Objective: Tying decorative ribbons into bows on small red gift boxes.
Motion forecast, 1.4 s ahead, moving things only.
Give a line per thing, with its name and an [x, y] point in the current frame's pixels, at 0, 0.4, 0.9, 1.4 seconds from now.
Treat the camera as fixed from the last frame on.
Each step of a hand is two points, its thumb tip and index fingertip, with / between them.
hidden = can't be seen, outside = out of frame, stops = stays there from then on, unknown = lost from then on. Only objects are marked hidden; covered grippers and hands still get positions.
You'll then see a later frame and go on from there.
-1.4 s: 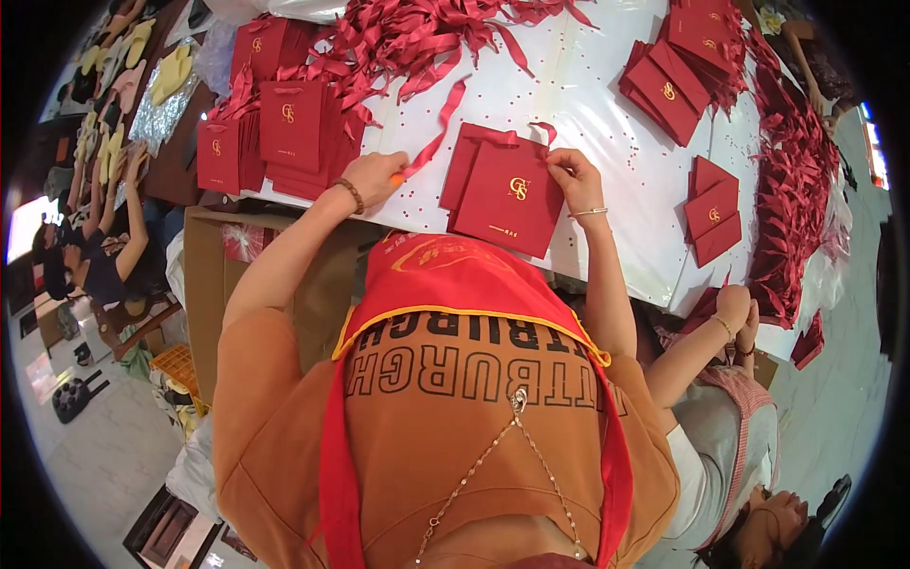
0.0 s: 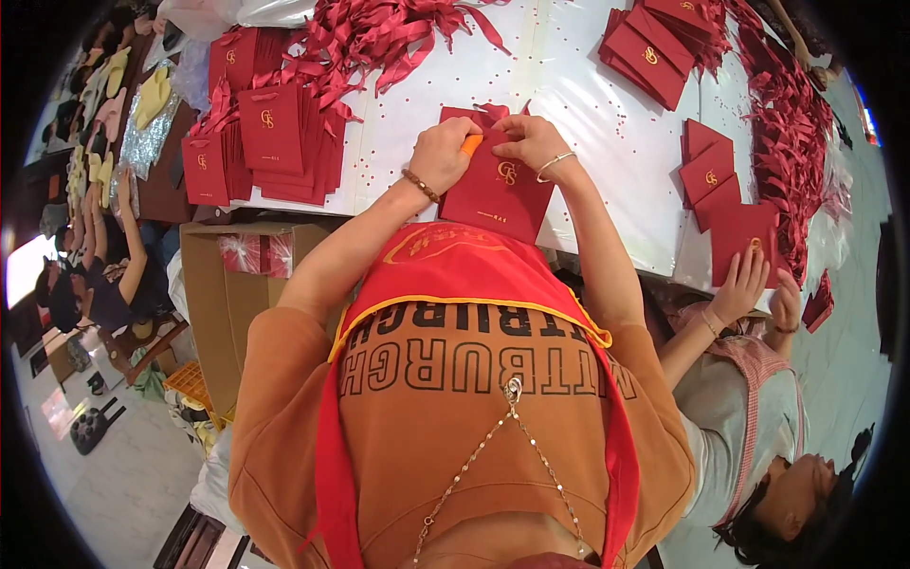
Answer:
left hand: [477, 137]/[476, 131] [464, 136]/[465, 130] [457, 138]/[457, 134] [474, 148]/[476, 140]
right hand: [496, 152]/[495, 128] [478, 147]/[480, 126] stops

